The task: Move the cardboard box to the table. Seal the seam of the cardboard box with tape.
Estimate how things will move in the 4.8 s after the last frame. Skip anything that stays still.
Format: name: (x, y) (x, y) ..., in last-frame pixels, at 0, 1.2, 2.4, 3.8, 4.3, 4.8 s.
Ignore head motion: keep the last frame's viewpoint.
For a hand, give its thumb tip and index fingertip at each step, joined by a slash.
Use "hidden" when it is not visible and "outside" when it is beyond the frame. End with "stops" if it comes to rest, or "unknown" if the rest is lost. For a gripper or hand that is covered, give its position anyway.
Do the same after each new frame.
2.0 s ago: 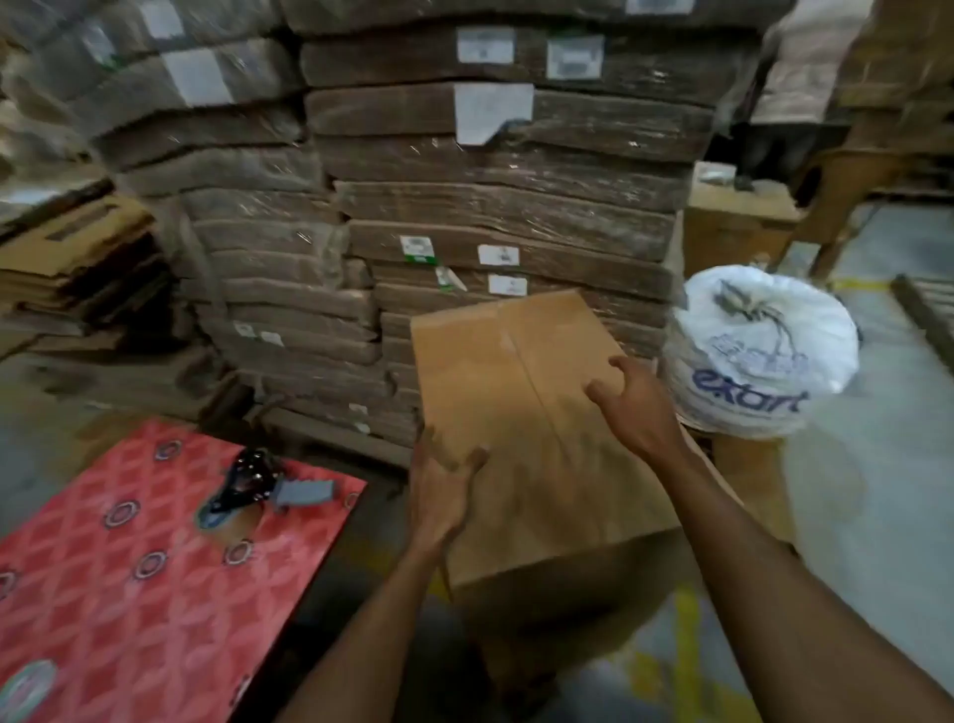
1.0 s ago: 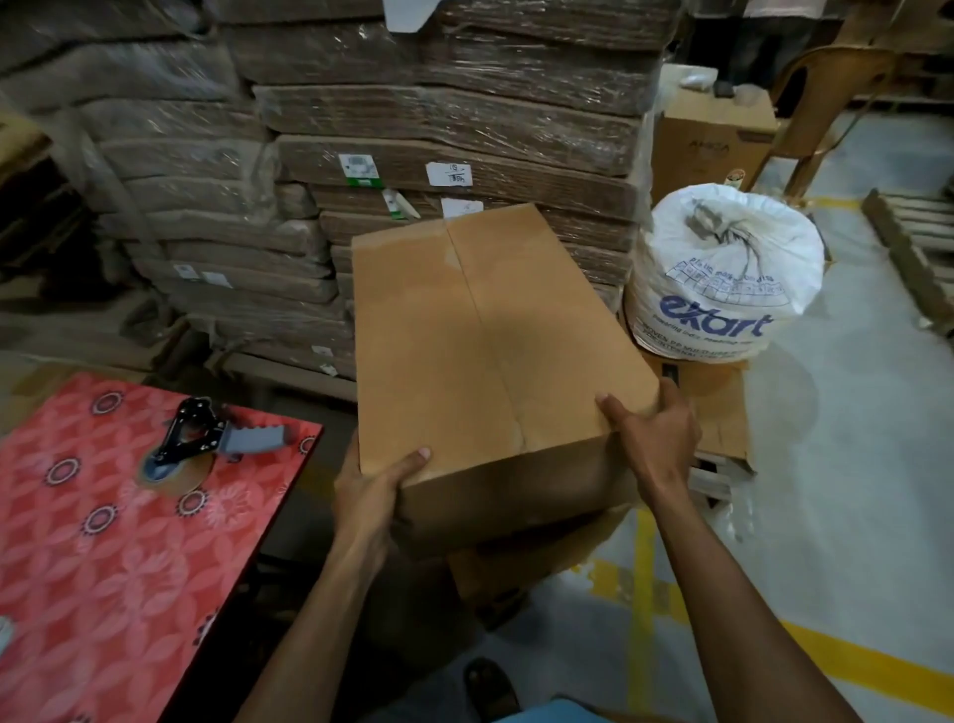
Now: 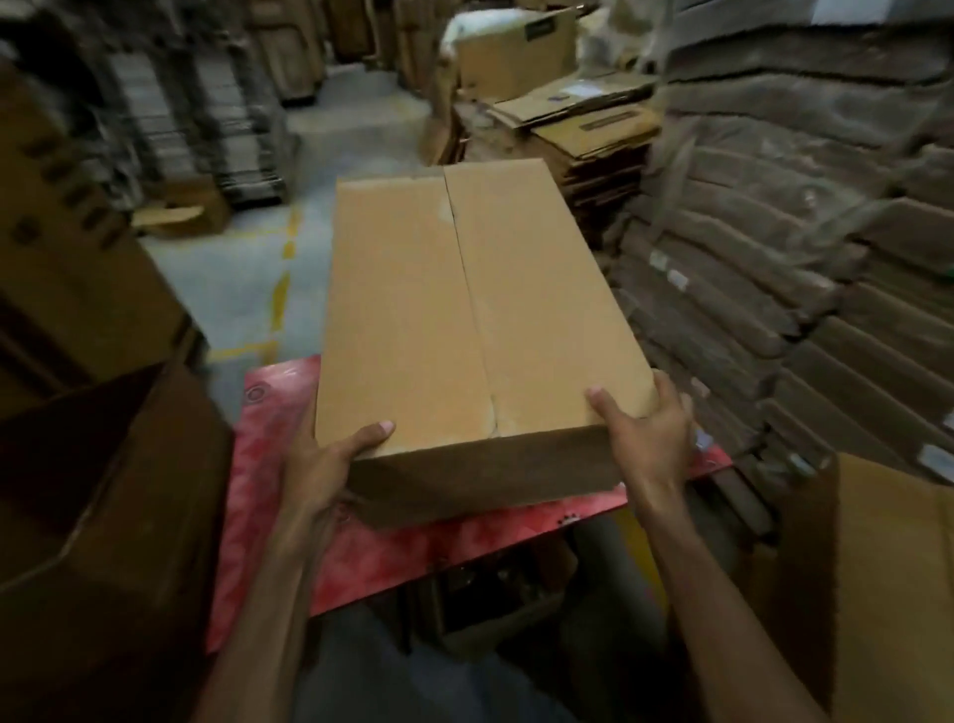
brown cardboard box: (474, 328) (437, 396) (519, 403) (531, 390) (512, 369) (512, 369)
handheld tape dispenser with roll: hidden (634, 389) (613, 198) (445, 260) (458, 268) (456, 287)
left hand: (397, 424)/(360, 389) (401, 404)/(371, 377) (502, 439)/(489, 412) (397, 284)/(404, 279) (407, 263)/(406, 269) (413, 278)/(409, 284)
right hand: (592, 389)/(636, 375) (652, 434)/(653, 428) (600, 249)/(605, 261) (437, 305)/(446, 310) (457, 306)/(467, 318) (462, 325)/(466, 330)

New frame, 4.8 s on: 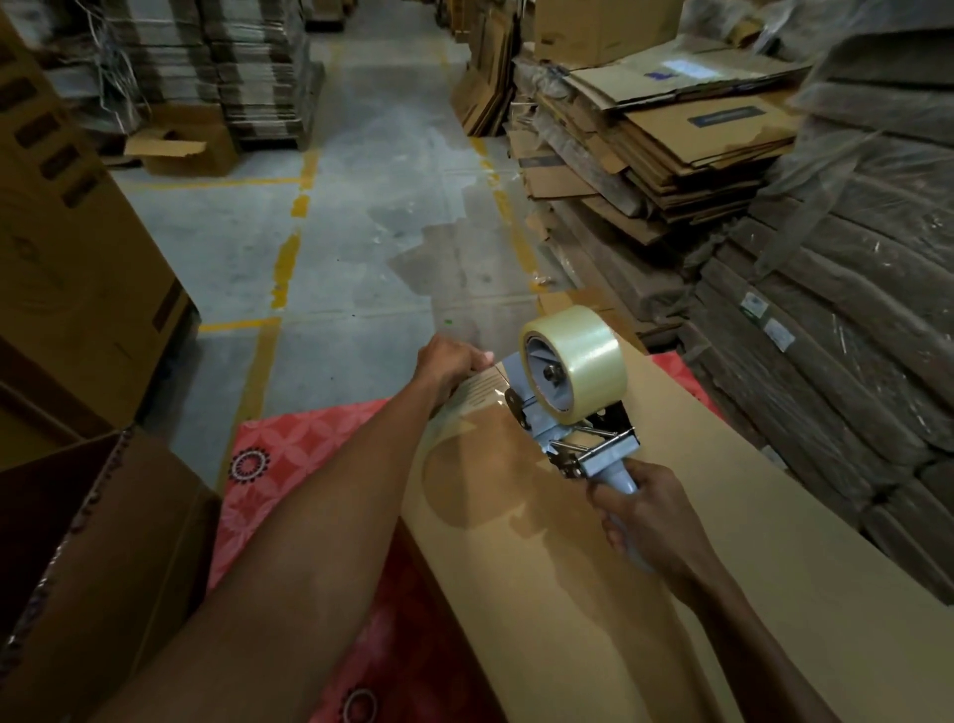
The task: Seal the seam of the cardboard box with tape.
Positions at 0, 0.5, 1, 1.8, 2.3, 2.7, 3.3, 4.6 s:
brown cardboard box: (634, 537) (634, 537) (634, 537) (620, 526) (595, 524) (590, 533) (563, 482) (546, 456)
handheld tape dispenser with roll: (574, 405) (565, 393) (578, 428) (554, 411) (664, 522) (658, 515) (627, 500) (698, 549)
left hand: (494, 359)/(486, 364) (500, 373)/(497, 379) (494, 379)/(496, 360) (505, 370)/(482, 319) (525, 339)/(481, 306) (568, 432)/(526, 375) (541, 393)/(498, 347) (572, 447)/(535, 387)
right hand: (590, 490)/(600, 505) (587, 477)/(601, 493) (622, 514)/(639, 546) (585, 483)/(597, 516) (700, 630)/(733, 672) (707, 641)/(734, 678) (686, 619)/(729, 659) (770, 715)/outside

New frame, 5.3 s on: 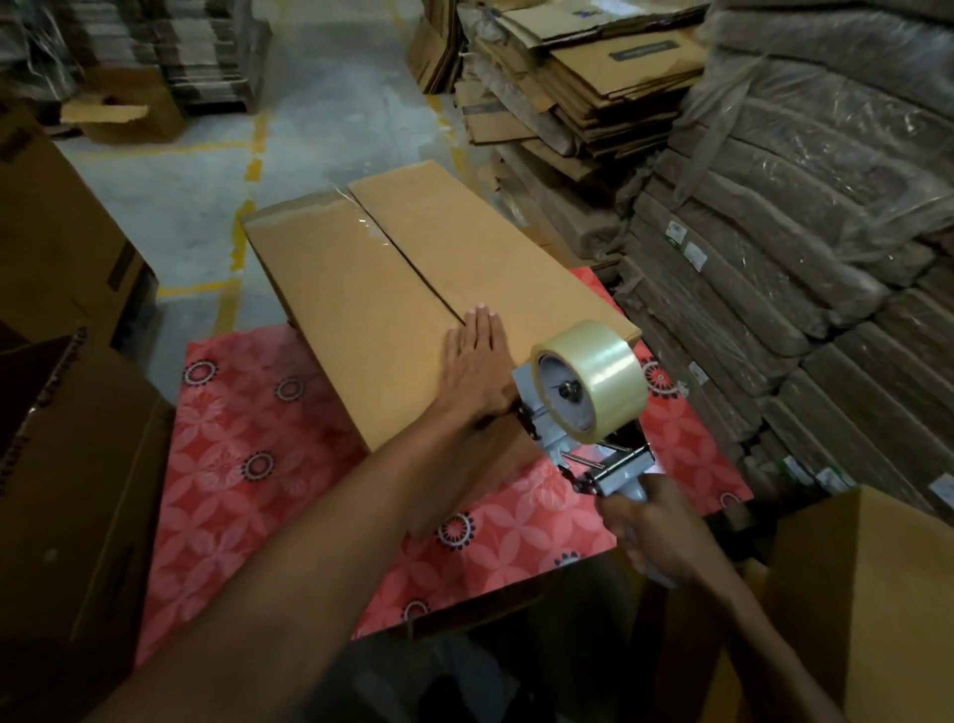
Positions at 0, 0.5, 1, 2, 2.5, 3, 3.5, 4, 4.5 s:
brown cardboard box: (429, 313) (447, 320) (452, 328) (463, 341) (455, 331) (447, 323) (431, 318) (435, 321) (445, 331)
handheld tape dispenser with roll: (586, 417) (597, 456) (570, 446) (663, 432) (678, 434) stops
left hand: (516, 381)/(488, 313) (544, 347)/(503, 312) (539, 381)/(537, 346) (530, 428)/(533, 359) (489, 339)/(470, 303) (365, 233)/(356, 212) (349, 212)/(348, 187) (368, 231)/(365, 211) (392, 272)/(389, 246)
right hand: (603, 510)/(612, 515) (629, 554)/(646, 573) (583, 546)/(591, 551) (670, 484)/(695, 489) (541, 312)/(534, 303) (386, 257)/(381, 248) (354, 231)/(360, 211) (380, 275)/(394, 256) (432, 344)/(440, 315)

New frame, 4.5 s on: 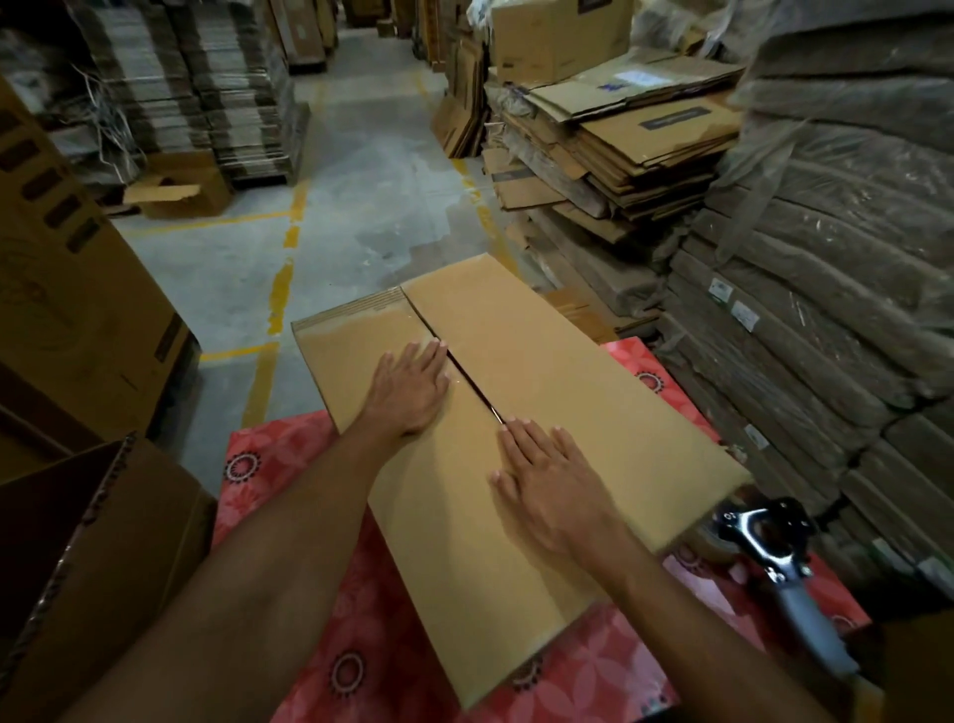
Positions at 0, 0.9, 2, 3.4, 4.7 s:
brown cardboard box: (507, 440) (481, 447) (416, 463) (457, 481) (490, 488)
handheld tape dispenser with roll: (771, 549) (771, 549) (771, 549) (851, 326) (718, 353)
left hand: (447, 373)/(442, 342) (508, 449)/(500, 404) (634, 509)/(593, 446) (709, 411)/(691, 400) (633, 363)/(645, 368)
right hand: (501, 468)/(502, 424) (596, 570)/(579, 522) (647, 518)/(664, 445) (826, 447)/(829, 435) (714, 438)/(719, 441)

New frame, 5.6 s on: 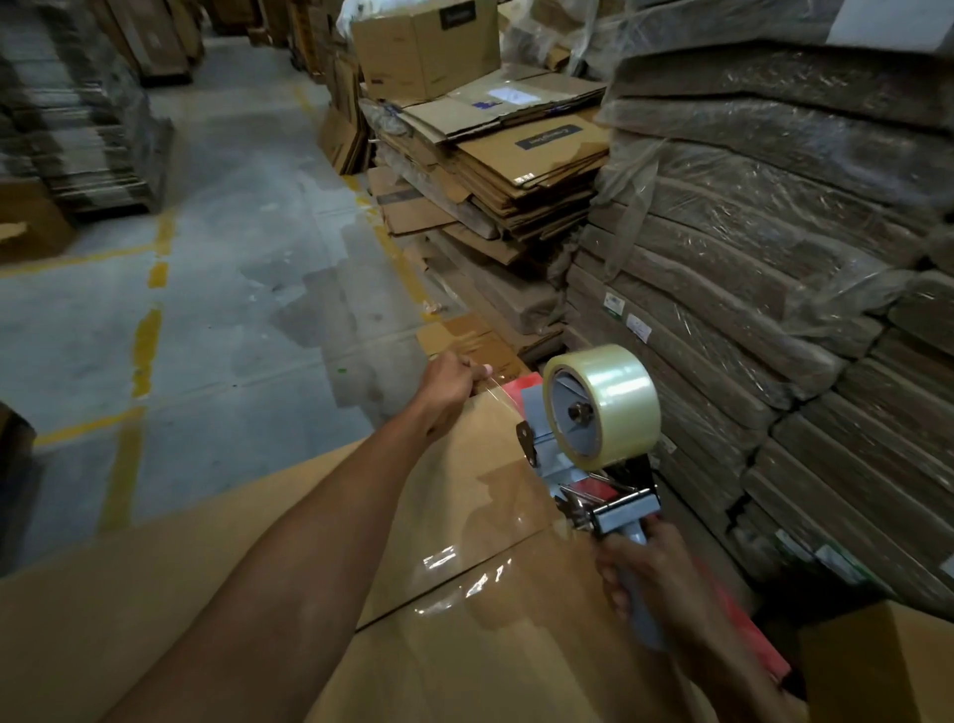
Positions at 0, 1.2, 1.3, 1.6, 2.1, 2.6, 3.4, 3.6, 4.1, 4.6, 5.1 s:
brown cardboard box: (395, 596) (395, 596) (395, 596) (343, 635) (323, 607) (325, 607) (320, 615) (316, 607) (333, 607) (319, 612) (323, 607)
handheld tape dispenser with roll: (593, 447) (584, 462) (623, 499) (647, 532) (606, 465) (683, 539) (741, 634) (744, 640) (728, 650) (769, 683) (671, 600)
left hand: (491, 369)/(486, 384) (518, 407)/(515, 387) (525, 400)/(524, 389) (568, 429)/(523, 382) (511, 427)/(487, 371) (598, 495)/(601, 445) (614, 498)/(577, 516) (611, 496)/(574, 511) (662, 534)/(633, 540) (682, 609)/(656, 575) (687, 651)/(656, 607)
right hand: (592, 550)/(599, 559) (619, 571)/(623, 590) (656, 627)/(661, 643) (687, 694)/(699, 709) (654, 604)/(666, 621) (743, 699)/(760, 720) outside outside outside outside (708, 716)/outside

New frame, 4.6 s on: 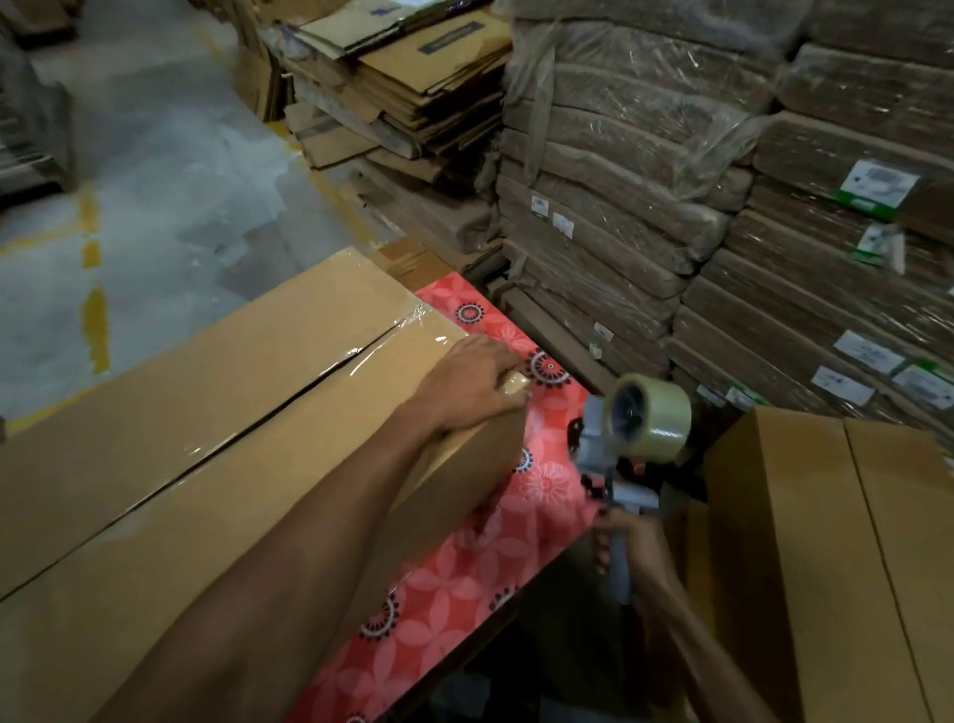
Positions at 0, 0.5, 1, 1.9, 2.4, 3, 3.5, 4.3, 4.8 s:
brown cardboard box: (253, 455) (262, 450) (241, 456) (212, 457) (167, 481) (170, 504) (148, 495) (175, 600) (175, 537)
handheld tape dispenser with roll: (626, 455) (569, 426) (580, 424) stops
left hand: (531, 393)/(518, 379) (534, 420)/(517, 400) (366, 290)/(351, 270) (348, 276)/(343, 252) (405, 338)/(412, 300) (125, 387)/(112, 364) outside (224, 612)/(209, 601) (348, 505)/(311, 457)
right hand: (592, 531)/(598, 534) (584, 489)/(583, 493) (415, 317)/(411, 319) (413, 377)/(427, 333) (437, 410)/(472, 362) (275, 525)/(389, 468) (174, 585)/(242, 514) outside/(341, 636) (461, 612)/(399, 555)

